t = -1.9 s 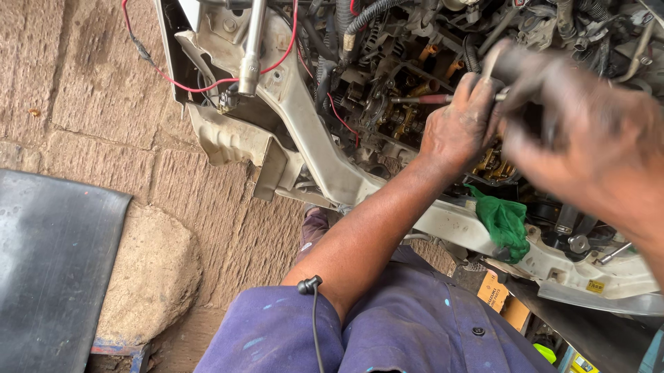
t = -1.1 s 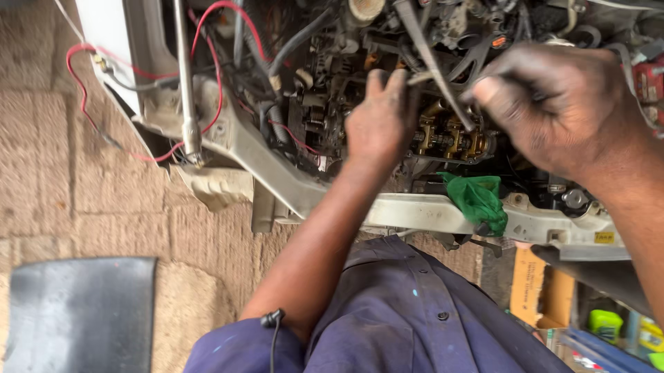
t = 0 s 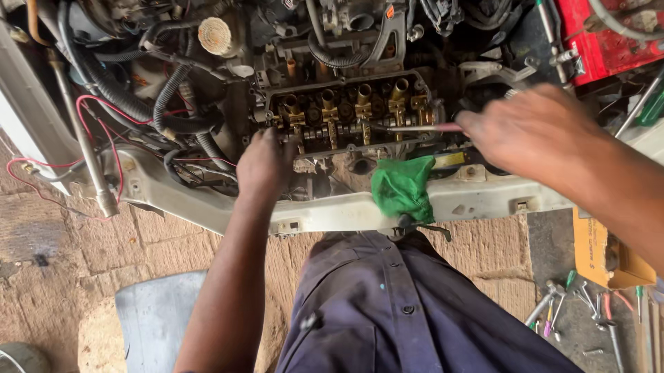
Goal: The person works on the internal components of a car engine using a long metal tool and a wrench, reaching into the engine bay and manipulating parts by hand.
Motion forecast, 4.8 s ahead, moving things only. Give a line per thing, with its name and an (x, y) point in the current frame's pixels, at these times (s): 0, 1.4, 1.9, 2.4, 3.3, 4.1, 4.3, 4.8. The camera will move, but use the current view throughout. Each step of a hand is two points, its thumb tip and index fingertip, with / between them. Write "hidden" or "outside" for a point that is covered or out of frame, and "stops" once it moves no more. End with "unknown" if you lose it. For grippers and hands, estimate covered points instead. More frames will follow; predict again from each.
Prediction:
T-handle socket wrench with maroon sleeve: (431, 128) (441, 129) (440, 117) (429, 116) (416, 123) (419, 122) (415, 126) (419, 114)
left hand: (297, 137)/(273, 138) (301, 161)/(288, 143) (302, 165)/(288, 146) (302, 163)/(289, 144) (297, 160)/(291, 145) (294, 160)/(288, 146) (290, 156)/(290, 148) (296, 163)/(293, 148)
right hand: (482, 128)/(481, 122) (466, 109)/(484, 92) (450, 101)/(469, 94) (447, 104)/(462, 97) (425, 124)/(467, 96) (441, 95)/(451, 95) (444, 96)/(453, 96) (453, 92)/(464, 85)

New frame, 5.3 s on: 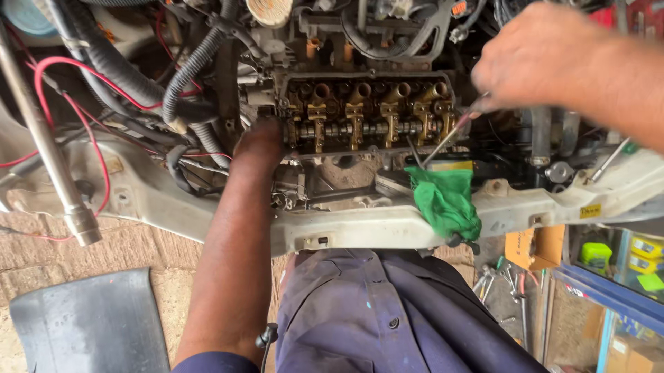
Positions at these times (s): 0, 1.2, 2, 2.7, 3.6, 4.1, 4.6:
T-handle socket wrench with maroon sleeve: (461, 122) (521, 125) (493, 138) (498, 113) (484, 112) (485, 112) (491, 105)
left hand: (295, 156)/(282, 131) (289, 145)/(274, 123) (289, 147)/(274, 122) (377, 154)/(366, 129) (488, 126)/(485, 124) (497, 123)/(487, 114) (496, 122)/(485, 111)
right hand: (486, 113)/(508, 87) (551, 174)/(559, 173) (510, 167)/(512, 154) (521, 95)/(521, 103) (615, 123)/(569, 92) (660, 153)/(627, 120) (635, 131)/(599, 104)

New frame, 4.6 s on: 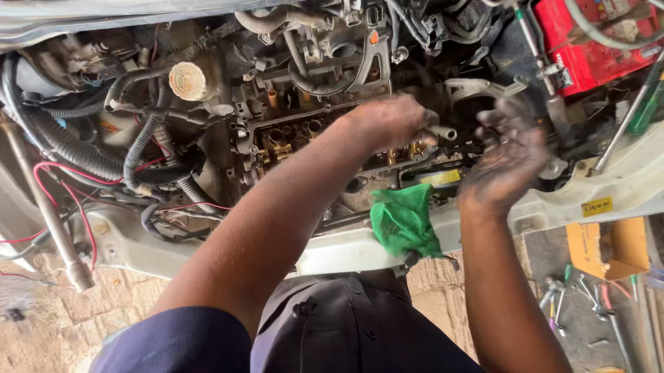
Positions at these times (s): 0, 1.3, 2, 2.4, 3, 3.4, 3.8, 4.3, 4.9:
T-handle socket wrench with maroon sleeve: (423, 125) (435, 132) (432, 146) (432, 136) (388, 158) (376, 139) (384, 136) (396, 128) (406, 133)
left hand: (430, 141)/(422, 131) (267, 180)/(256, 159) (259, 178)/(249, 175) (271, 177)/(255, 181) (270, 178)/(253, 182) (275, 180)/(247, 162) (387, 149)/(384, 126) (398, 144)/(400, 128) (398, 131)/(387, 138)
right hand: (536, 136)/(501, 113) (523, 101)/(498, 134) (468, 163)/(468, 151) (466, 178)/(469, 155) (424, 195)/(420, 171) (400, 147)/(406, 147) (395, 152)/(398, 154) (397, 133)/(412, 132) (519, 151)/(467, 135)

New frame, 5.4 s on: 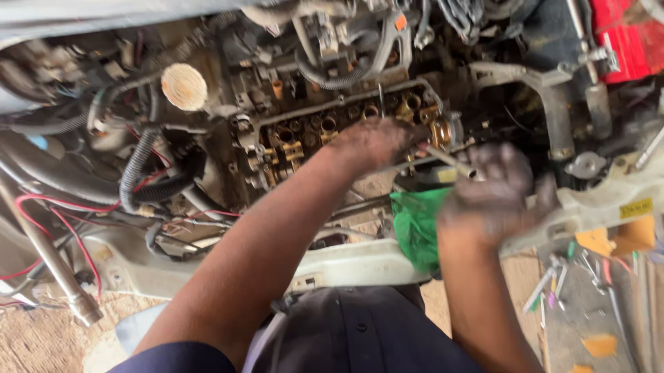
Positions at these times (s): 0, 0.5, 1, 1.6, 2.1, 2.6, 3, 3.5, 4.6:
T-handle socket wrench with maroon sleeve: (423, 147) (412, 144) (420, 128) (405, 135) (408, 135) (411, 135) (413, 135) (408, 140) (383, 205)
left hand: (407, 142)/(421, 139) (410, 139)/(406, 135) (412, 132)/(418, 122) (413, 138)/(412, 138) (429, 134)/(422, 128) (418, 109)/(408, 115) (420, 126)/(416, 117) (354, 144)/(347, 116) (270, 185)/(260, 182)
right hand: (549, 134)/(493, 108) (539, 117)/(483, 90) (596, 167)/(549, 143) (544, 170)/(502, 143) (543, 134)/(500, 117) (542, 148)/(518, 118) (504, 122)/(472, 90) (423, 136)/(420, 126) (467, 246)/(452, 220)

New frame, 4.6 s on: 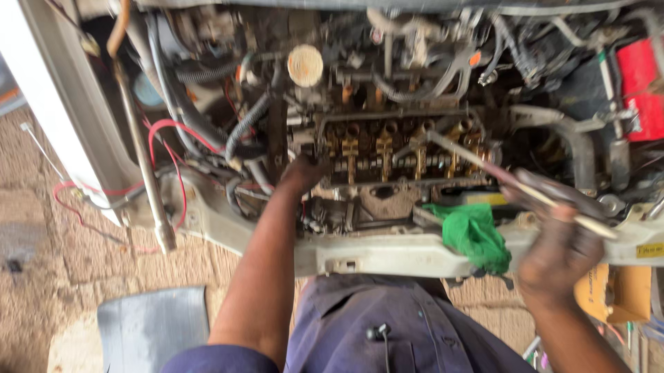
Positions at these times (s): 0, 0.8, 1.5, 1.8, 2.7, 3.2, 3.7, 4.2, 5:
T-handle socket wrench with maroon sleeve: (488, 168) outside outside outside outside outside hidden hidden hidden
left hand: (333, 163)/(318, 161) (328, 147)/(301, 132) (323, 166)/(305, 161) (322, 173)/(311, 169) (334, 180)/(317, 170) (359, 180)/(348, 164) (327, 149)/(319, 155) (330, 150)/(328, 163) (347, 149)/(338, 134)
right hand: (564, 202)/(549, 186) outside outside outside outside outside (565, 206)/(566, 209) (551, 203)/(549, 211) (545, 202)/(546, 210)

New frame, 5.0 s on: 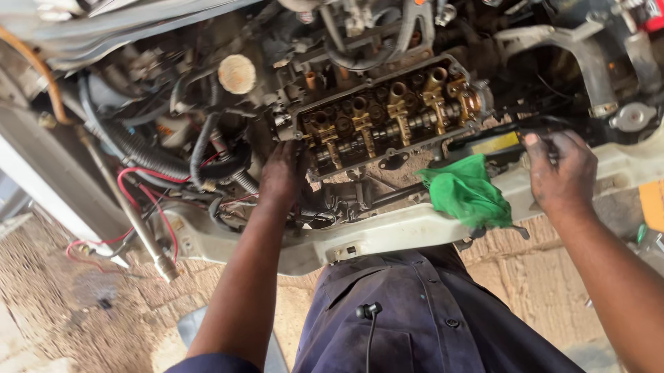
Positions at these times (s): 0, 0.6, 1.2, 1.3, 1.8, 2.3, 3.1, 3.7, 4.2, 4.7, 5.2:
left hand: (308, 150)/(296, 138) (311, 175)/(318, 161) (280, 174)/(306, 149) (284, 169)/(311, 144) (313, 169)/(312, 158) (315, 175)/(312, 148) (391, 151)/(368, 125) (403, 197)/(384, 179) (399, 179)/(378, 163) (375, 174)/(355, 150) outside
right hand: (530, 140)/(536, 147) (525, 139)/(530, 145) (521, 139)/(529, 147) (522, 140)/(529, 147) (522, 140)/(530, 144) (527, 136)/(534, 144) (553, 87)/(550, 82) (494, 56)/(470, 68) (502, 56)/(488, 68) (534, 58)/(526, 65) (542, 40)/(533, 41)

